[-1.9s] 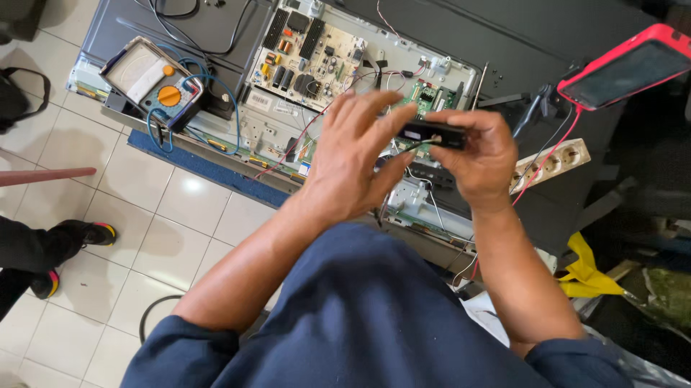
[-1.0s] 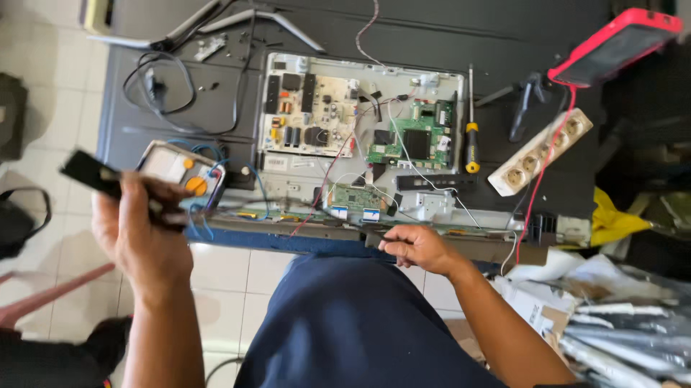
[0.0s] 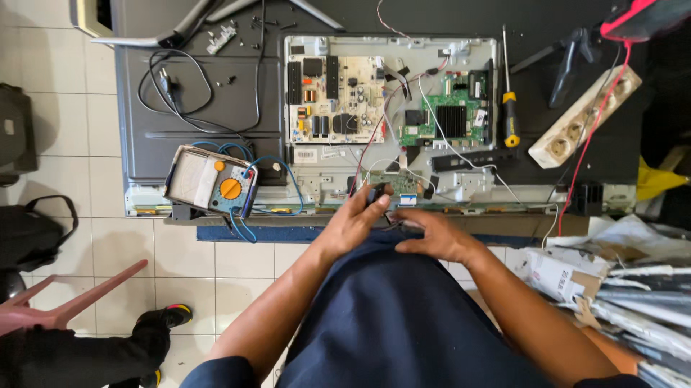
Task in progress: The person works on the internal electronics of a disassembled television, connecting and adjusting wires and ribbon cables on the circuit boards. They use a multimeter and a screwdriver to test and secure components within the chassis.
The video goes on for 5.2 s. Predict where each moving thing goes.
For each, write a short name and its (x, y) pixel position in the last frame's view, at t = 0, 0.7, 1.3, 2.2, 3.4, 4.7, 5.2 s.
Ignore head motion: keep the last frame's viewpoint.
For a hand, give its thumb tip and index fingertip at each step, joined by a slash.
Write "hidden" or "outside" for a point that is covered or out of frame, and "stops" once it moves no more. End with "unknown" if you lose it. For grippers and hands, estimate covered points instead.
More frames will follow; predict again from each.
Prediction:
black plastic module with wire bundle: (377, 195) (521, 127) (517, 104) stops
gray flat ribbon cable: (390, 108) (390, 108) (390, 108) (390, 108) (390, 108) (401, 100) (409, 83)
red and black wire with ferrite bead: (375, 131) (376, 125) (373, 126) (363, 131) (371, 73) stops
thin white wire: (451, 149) (451, 149) (459, 141) (458, 91) (458, 91) (481, 49) (513, 52)
left hand: (389, 196)/(392, 191) (369, 164)/(360, 155) (352, 153)/(337, 148) (338, 145)/(309, 133) (382, 160)/(375, 154) (426, 129)/(422, 124) (411, 84)/(405, 80)
right hand: (392, 249)/(389, 215) (551, 134)/(553, 138) (461, 151)/(459, 145) (364, 154)/(358, 137) (384, 142)/(390, 137) (430, 111)/(426, 99) (470, 53)/(468, 49)

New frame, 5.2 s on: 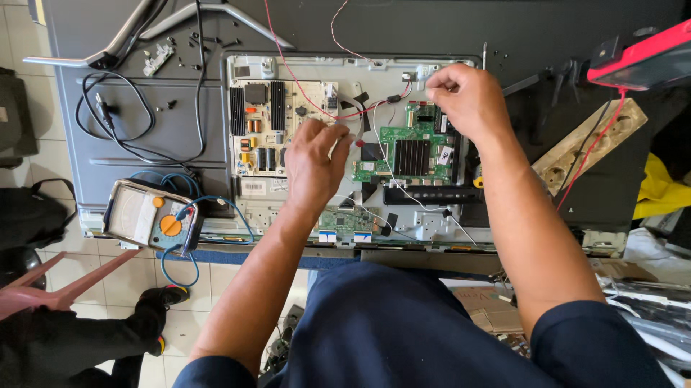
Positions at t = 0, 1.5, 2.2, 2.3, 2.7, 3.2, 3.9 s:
gray flat ribbon cable: (352, 131) (343, 149) (345, 120) (350, 129) (355, 133) (348, 106) (350, 83)
red and black wire with ferrite bead: (316, 108) (323, 97) (358, 168) (355, 184) (354, 174) (350, 161) (358, 173)
left hand: (351, 136)/(345, 129) (341, 153)/(341, 147) (333, 95)/(326, 86) (347, 108)/(342, 88) (357, 130)/(358, 122) (344, 100)/(347, 93) (350, 127)/(357, 117)
right hand: (429, 94)/(427, 89) (353, 116)/(352, 114) (357, 245)/(347, 235) (370, 197)/(355, 197) (393, 116)/(389, 104) (396, 61)/(392, 61) (423, 89)/(418, 86)

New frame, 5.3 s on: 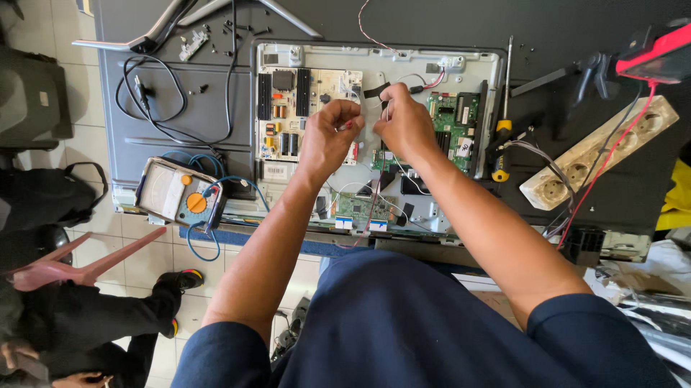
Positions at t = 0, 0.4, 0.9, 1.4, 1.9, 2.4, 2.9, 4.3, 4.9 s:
gray flat ribbon cable: (353, 99) (363, 107) (368, 112) (379, 124) (385, 123) (393, 115) (434, 93) (425, 122) (424, 122)
red and black wire with ferrite bead: (378, 183) (379, 171) (373, 164) (360, 187) stops
thin white wire: (409, 178) (381, 183) (368, 181) (368, 201) (394, 208) stops
left hand: (362, 121)/(361, 113) (364, 127)/(367, 115) (373, 150)/(367, 150) (365, 161)/(378, 152) (373, 158)/(379, 153) (380, 129)/(380, 132) (414, 92)/(422, 106) (404, 141)/(414, 128) (405, 149)/(412, 125)
right hand: (380, 127)/(384, 101) (369, 194)/(387, 161) (368, 205)/(367, 173) (369, 234)/(365, 214) (399, 120)/(397, 123) (423, 106)/(407, 111) (476, 96)/(467, 88) (446, 115)/(432, 96) (428, 115)/(430, 101)

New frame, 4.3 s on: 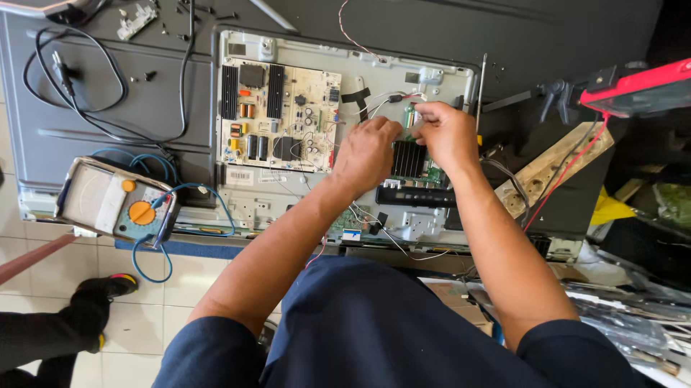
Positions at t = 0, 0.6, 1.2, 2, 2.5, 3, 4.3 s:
gray flat ribbon cable: (408, 133) (407, 133) (408, 133) (422, 124) (412, 116) (414, 121) (423, 116)
left hand: (387, 150)/(397, 137) (388, 159)/(396, 136) (387, 159)/(395, 136) (418, 126)/(420, 123) (419, 128)/(414, 132) (425, 121)/(417, 128) (430, 128)/(421, 125)
right hand: (429, 127)/(416, 107) (409, 125)/(412, 110) (408, 126)/(411, 112) (423, 127)/(432, 128) (415, 179)/(419, 159) (409, 190)/(414, 163) (433, 163)/(430, 150)

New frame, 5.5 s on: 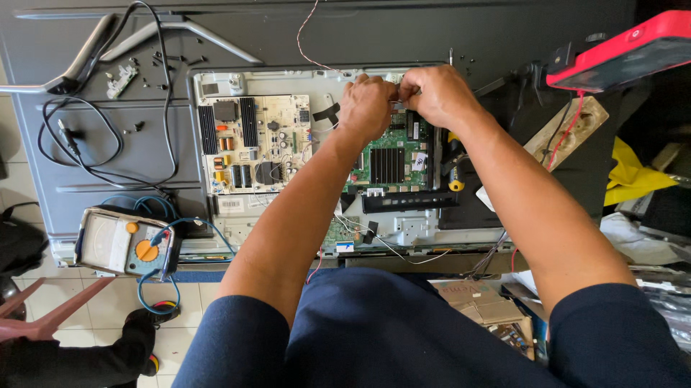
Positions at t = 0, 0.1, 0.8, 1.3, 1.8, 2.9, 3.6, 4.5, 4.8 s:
red and black wire with ferrite bead: (395, 97) (397, 95) (404, 99) (406, 100) (380, 101) (324, 178) (320, 196) stops
left hand: (388, 107)/(395, 103) (388, 104)/(393, 103) (394, 97)/(402, 97) (391, 99)/(399, 99) (353, 101)/(374, 75) (337, 108)/(337, 99) (333, 146)/(333, 138) (315, 240)/(319, 233) (310, 242)/(314, 235)
right hand: (405, 106)/(402, 100) (403, 104)/(403, 97) (404, 115)/(408, 108) (405, 114)/(408, 109) (403, 118)/(404, 111) (367, 103)/(367, 99) (381, 114)/(375, 109) (379, 113)/(374, 111) (376, 115)/(372, 111)

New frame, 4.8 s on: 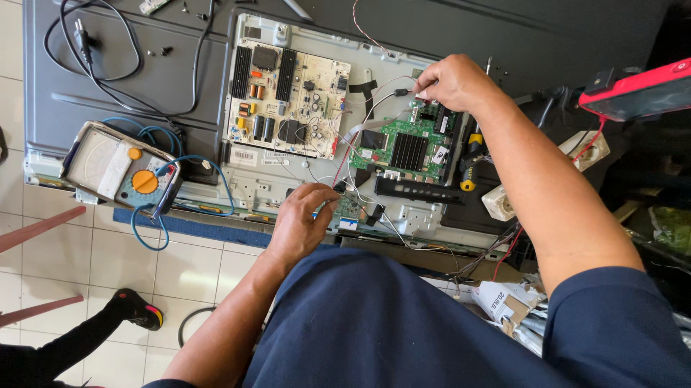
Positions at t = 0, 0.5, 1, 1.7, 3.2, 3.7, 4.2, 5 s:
red and black wire with ferrite bead: (344, 160) (343, 159) (343, 160) (342, 165) (389, 84) (371, 118) (371, 118) (362, 132)
left hand: (335, 202)/(339, 197) (333, 205)/(338, 198) (333, 205)/(338, 198) (325, 209)/(328, 204) (335, 187)/(351, 160) (349, 178)/(361, 143) (357, 185)/(366, 144) (346, 181)/(358, 145)
right hand: (418, 99)/(415, 94) (421, 96)/(414, 96) (420, 97)/(415, 98) (422, 105)/(422, 98) (339, 133)/(335, 117) (374, 169)/(385, 162) (431, 114)/(426, 108) (430, 97)/(433, 98)

